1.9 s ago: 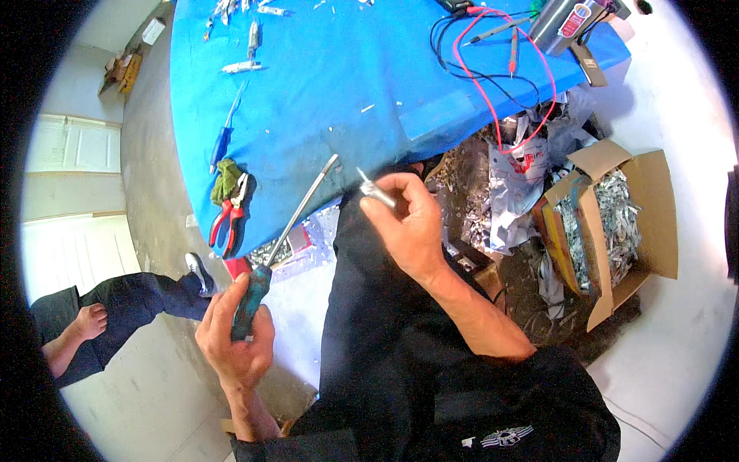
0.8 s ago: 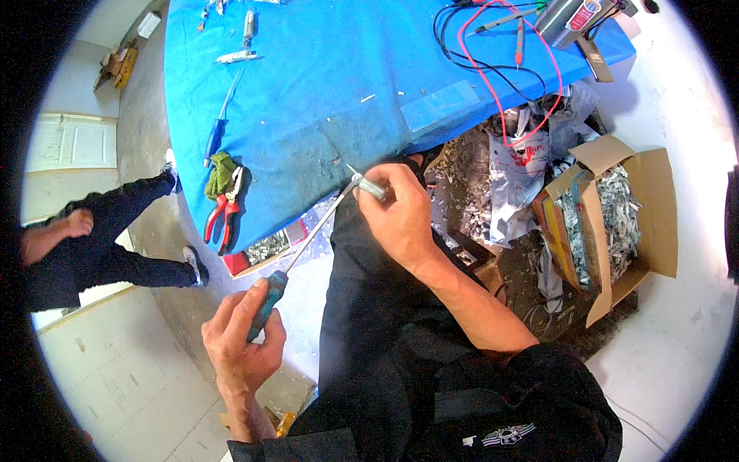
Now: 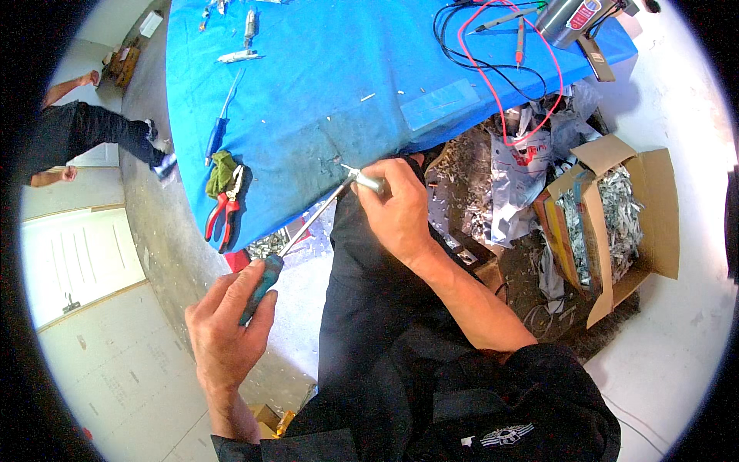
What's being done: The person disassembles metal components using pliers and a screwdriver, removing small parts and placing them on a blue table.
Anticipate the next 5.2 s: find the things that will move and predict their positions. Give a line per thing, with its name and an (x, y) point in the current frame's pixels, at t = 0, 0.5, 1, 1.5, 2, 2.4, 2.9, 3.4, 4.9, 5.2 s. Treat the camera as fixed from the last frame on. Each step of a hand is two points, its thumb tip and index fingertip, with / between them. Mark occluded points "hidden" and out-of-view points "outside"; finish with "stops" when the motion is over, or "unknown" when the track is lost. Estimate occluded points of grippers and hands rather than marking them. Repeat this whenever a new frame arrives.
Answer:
teal-handled screwdriver: (281, 255) (278, 252) (291, 262) (293, 261) (302, 271) (266, 223) (276, 152) (271, 161) stops
silver cylindrical metal component: (367, 181) (364, 179) (367, 180) (366, 176) (373, 176) (369, 186) (367, 198) (364, 221) (380, 199) (384, 203)
left hand: (264, 296)/(258, 263) (262, 293)/(258, 260) (277, 302)/(273, 268) (288, 297)/(280, 270) (293, 302)/(283, 280) (269, 252)/(254, 234) (279, 186)/(262, 166) (312, 220)/(317, 217) (419, 221)/(398, 146) (316, 237)/(301, 201)
right hand: (361, 183)/(370, 176) (357, 182)/(368, 174) (360, 182)/(369, 173) (359, 181)/(369, 169) (365, 180)/(369, 175) (365, 192)/(363, 183) (363, 209)/(363, 193) (358, 232)/(359, 212) (364, 205)/(369, 205) (360, 207)/(369, 199)

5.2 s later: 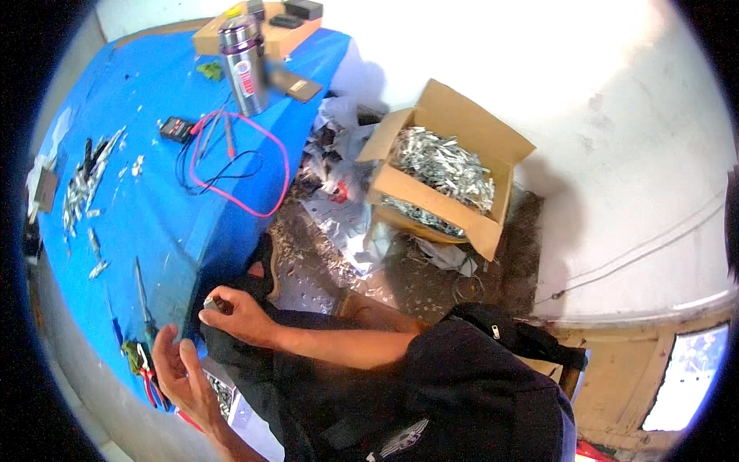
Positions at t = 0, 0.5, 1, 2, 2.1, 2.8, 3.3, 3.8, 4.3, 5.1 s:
silver cylindrical metal component: (217, 305) (212, 327) (215, 356) (221, 378) (221, 378) (233, 386) (233, 381) (233, 379) (238, 384) (249, 370)
left hand: (181, 344)/(165, 327) (211, 370)/(199, 362) (215, 374)/(197, 367) (214, 387)/(210, 383) (214, 387)/(210, 383) (222, 388)/(227, 387) (229, 390)/(222, 386) (227, 388)/(219, 385) (234, 394)/(227, 392) (193, 411)/(189, 411)
right hand: (203, 315)/(209, 308) (209, 342)/(206, 325) (221, 368)/(199, 348) (226, 386)/(239, 387) (226, 387)/(239, 388) (234, 387)/(256, 393) (239, 391)/(255, 390) (240, 390)/(249, 385) (248, 392)/(244, 384) (256, 382)/(251, 376)

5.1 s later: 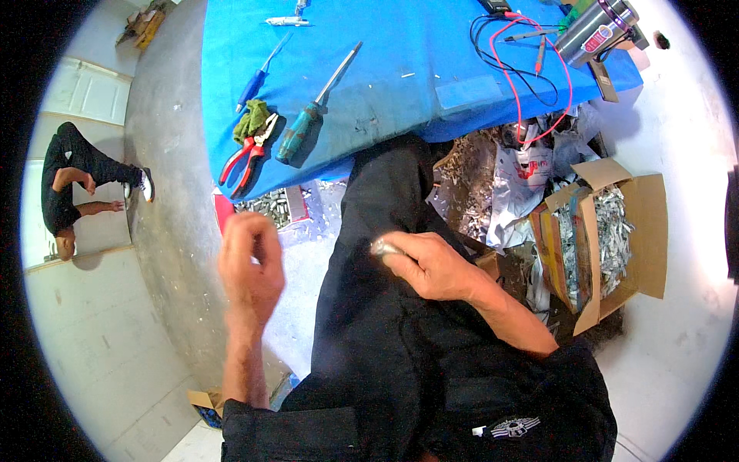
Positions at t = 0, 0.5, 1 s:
left hand: (273, 233)/(272, 232) (363, 258)/(362, 247) (365, 265)/(361, 259)

